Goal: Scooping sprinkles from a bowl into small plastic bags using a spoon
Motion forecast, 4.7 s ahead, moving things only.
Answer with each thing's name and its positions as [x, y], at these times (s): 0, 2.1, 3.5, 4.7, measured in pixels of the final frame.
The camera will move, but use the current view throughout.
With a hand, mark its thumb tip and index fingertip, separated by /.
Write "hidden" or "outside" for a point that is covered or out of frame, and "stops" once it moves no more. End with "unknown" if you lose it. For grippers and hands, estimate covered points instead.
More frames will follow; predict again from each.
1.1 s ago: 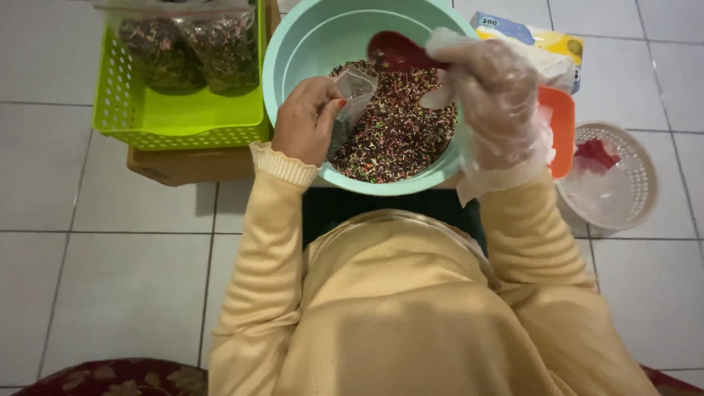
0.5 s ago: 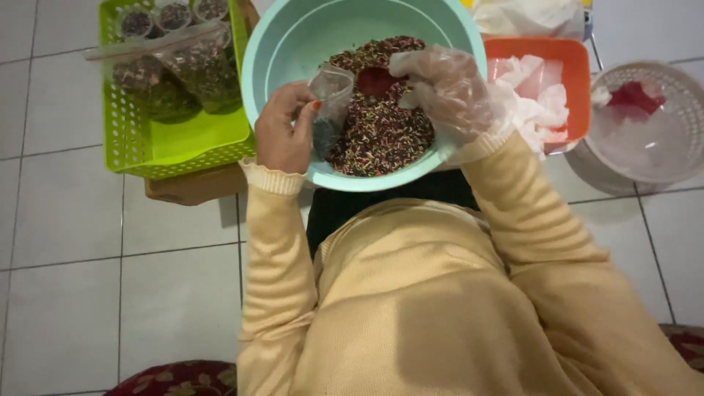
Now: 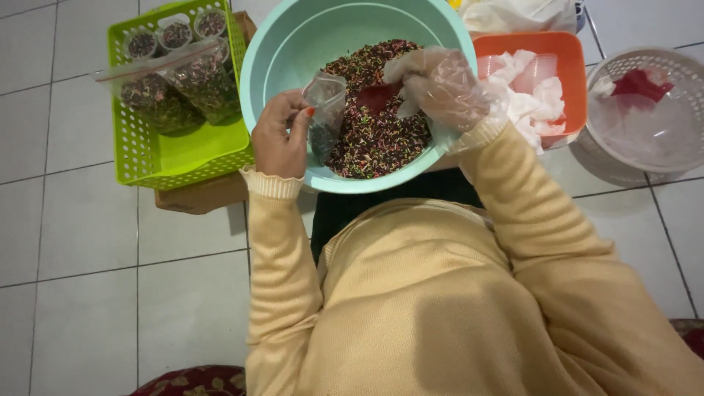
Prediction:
dark red plastic spoon: [381, 96] [373, 55] [360, 64] [343, 67]
right hand: [402, 81]/[383, 83] [419, 52]/[394, 45] [411, 44]/[386, 46] [400, 57]/[377, 60]

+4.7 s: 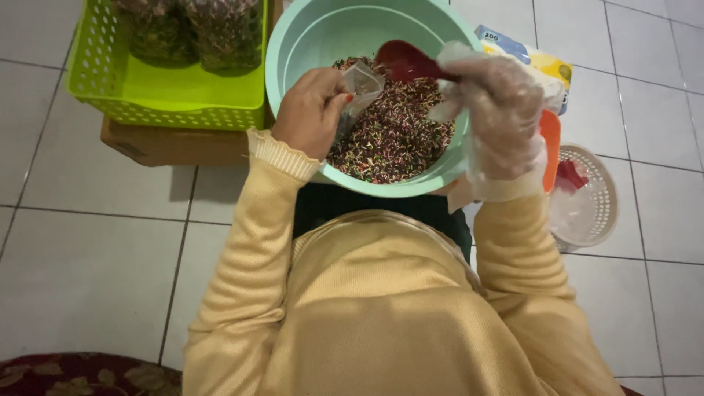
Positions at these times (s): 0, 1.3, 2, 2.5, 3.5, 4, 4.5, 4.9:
dark red plastic spoon: [410, 63] [415, 57] [413, 99] [438, 65] [441, 77] [416, 80] [419, 65] [415, 44]
left hand: [344, 94]/[341, 100] [339, 95]/[342, 87] [340, 94]/[341, 93] [335, 95]/[337, 92] [340, 86]/[338, 87] [339, 85]/[336, 86] [340, 92]/[342, 89] [343, 93]/[343, 93]
right hand: [465, 75]/[451, 69] [459, 72]/[451, 58] [447, 89]/[431, 85] [472, 80]/[486, 62] [477, 70]/[472, 67] [448, 82]/[430, 76] [465, 63]/[451, 60] [468, 53]/[452, 46]

